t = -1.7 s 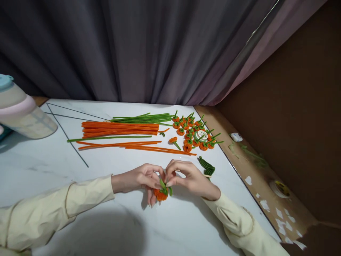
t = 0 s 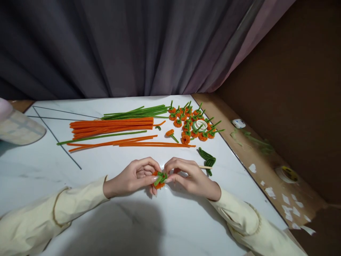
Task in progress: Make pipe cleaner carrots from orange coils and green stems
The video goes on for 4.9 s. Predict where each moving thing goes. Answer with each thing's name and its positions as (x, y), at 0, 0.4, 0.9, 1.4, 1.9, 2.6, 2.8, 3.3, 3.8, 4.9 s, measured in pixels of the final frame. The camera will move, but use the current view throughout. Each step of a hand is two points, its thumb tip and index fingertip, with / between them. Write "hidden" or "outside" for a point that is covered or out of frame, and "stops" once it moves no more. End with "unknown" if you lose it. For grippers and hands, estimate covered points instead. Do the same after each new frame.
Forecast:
thin wooden stick: (202, 167) (202, 167) (203, 168) (194, 166) (194, 167) (202, 168) (202, 168) (189, 167) (197, 168) (205, 170)
right hand: (166, 178)/(165, 177) (165, 178)/(166, 180) (167, 178)/(165, 182) (169, 175)/(165, 182) (168, 172)/(166, 177) (166, 173)/(168, 177) (170, 175)/(169, 180) (172, 181)/(170, 185) (179, 187)/(171, 189) (173, 184)/(172, 189)

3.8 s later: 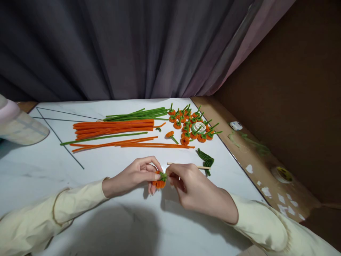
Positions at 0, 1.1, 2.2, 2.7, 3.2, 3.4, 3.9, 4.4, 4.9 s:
orange pipe cleaner carrot with green stem: (160, 181) (160, 181) (162, 176) (163, 174) (163, 177) (164, 180) (166, 174) (167, 170) (166, 170)
thin wooden stick: (196, 167) (204, 169) (202, 168) (198, 169) (198, 169) (198, 168) (204, 168) (199, 168) (201, 169)
left hand: (162, 176)/(160, 174) (165, 176)/(164, 176) (159, 178)/(163, 168) (164, 180)/(169, 166) (158, 179)/(165, 179) (158, 182)/(165, 183) (159, 178)/(165, 169) (163, 176)/(163, 179) (161, 171)/(163, 172)
right hand: (179, 186)/(171, 187) (174, 183)/(172, 186) (176, 170)/(171, 175) (174, 173)/(172, 179) (173, 175)/(168, 177) (172, 175)/(168, 180) (173, 170)/(173, 180) (178, 175)/(171, 182) (178, 174)/(169, 180)

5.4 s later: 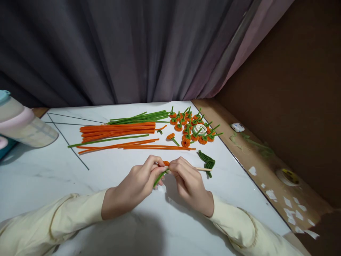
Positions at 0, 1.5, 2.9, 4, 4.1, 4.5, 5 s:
orange pipe cleaner carrot with green stem: (165, 169) (164, 178) (164, 174) (165, 171) (166, 171) (164, 173) (164, 177)
left hand: (162, 168)/(162, 169) (162, 168)/(159, 178) (167, 164)/(164, 170) (159, 170)/(156, 177) (161, 170)/(158, 176) (159, 172)/(157, 177) (160, 176)/(157, 181)
right hand: (177, 172)/(171, 180) (172, 168)/(172, 177) (174, 171)/(173, 178) (176, 176)/(171, 181) (175, 172)/(171, 179) (169, 166)/(167, 168) (169, 170)/(169, 177)

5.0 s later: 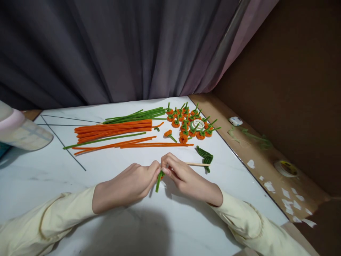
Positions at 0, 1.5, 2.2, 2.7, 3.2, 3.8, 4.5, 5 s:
orange pipe cleaner carrot with green stem: (160, 174) (160, 167) (162, 165) (162, 170) (163, 162) (163, 172) (156, 164) (160, 163)
thin wooden stick: (193, 164) (197, 165) (205, 165) (199, 165) stops
left hand: (157, 174)/(154, 179) (164, 158)/(160, 167) (166, 173)/(169, 160) (165, 175)/(174, 168) (166, 168)/(166, 157) (161, 176)/(176, 165) (162, 155)/(167, 159) (165, 160)/(170, 165)
right hand: (165, 168)/(166, 174) (167, 173)/(164, 169) (171, 165)/(165, 165) (173, 174)/(164, 176) (169, 166)/(168, 172) (163, 169)/(162, 174) (169, 166)/(160, 164) (171, 165)/(165, 170)

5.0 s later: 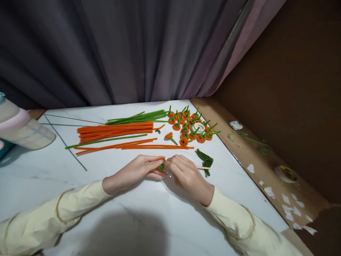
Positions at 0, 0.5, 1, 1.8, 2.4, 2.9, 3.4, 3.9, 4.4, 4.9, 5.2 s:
orange pipe cleaner carrot with green stem: (161, 165) (159, 171) (165, 164) (160, 166) (159, 164) (159, 163) (159, 160) (134, 153) (135, 155) (133, 156) (132, 153)
left hand: (166, 162)/(170, 167) (162, 167)/(168, 169) (163, 163)/(171, 157) (161, 163)/(161, 160) (162, 158)/(161, 159) (159, 159)/(161, 157) (159, 167)/(161, 157) (131, 155)/(133, 153) (132, 158)/(134, 157) (135, 163)/(139, 153) (134, 160)/(137, 151)
right hand: (171, 167)/(165, 172) (163, 174)/(163, 179) (171, 160)/(170, 165) (171, 167)/(165, 171) (165, 169)/(166, 170) (165, 168)/(164, 166) (170, 166)/(163, 166) (144, 154)/(137, 154) (146, 159)/(140, 164) (140, 158)/(139, 160) (142, 157)/(138, 156)

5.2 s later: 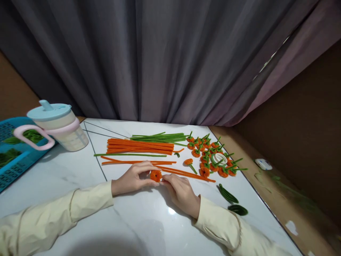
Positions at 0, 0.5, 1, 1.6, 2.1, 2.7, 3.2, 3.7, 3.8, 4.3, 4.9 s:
orange pipe cleaner carrot with green stem: (156, 176) (156, 176) (157, 178) (158, 177) (159, 180) (158, 180) (158, 177) (156, 180) (157, 183) (161, 179) (158, 178)
left hand: (158, 184)/(160, 174) (157, 182)/(163, 172) (158, 185)/(164, 174) (161, 183)/(162, 176) (161, 187)/(165, 175) (159, 186)/(164, 177) (151, 175)/(162, 171) (153, 178)/(161, 180) (157, 185)/(161, 186) (159, 174)/(166, 178) (158, 169)/(158, 183)
right hand: (165, 182)/(161, 181) (165, 183)/(160, 181) (166, 182)/(161, 182) (170, 181)/(163, 181) (171, 181)/(164, 185) (171, 182)/(161, 185) (170, 180)/(163, 182) (165, 184)/(158, 177) (166, 186)/(156, 181) (165, 179)/(162, 178) (163, 182)/(158, 173)

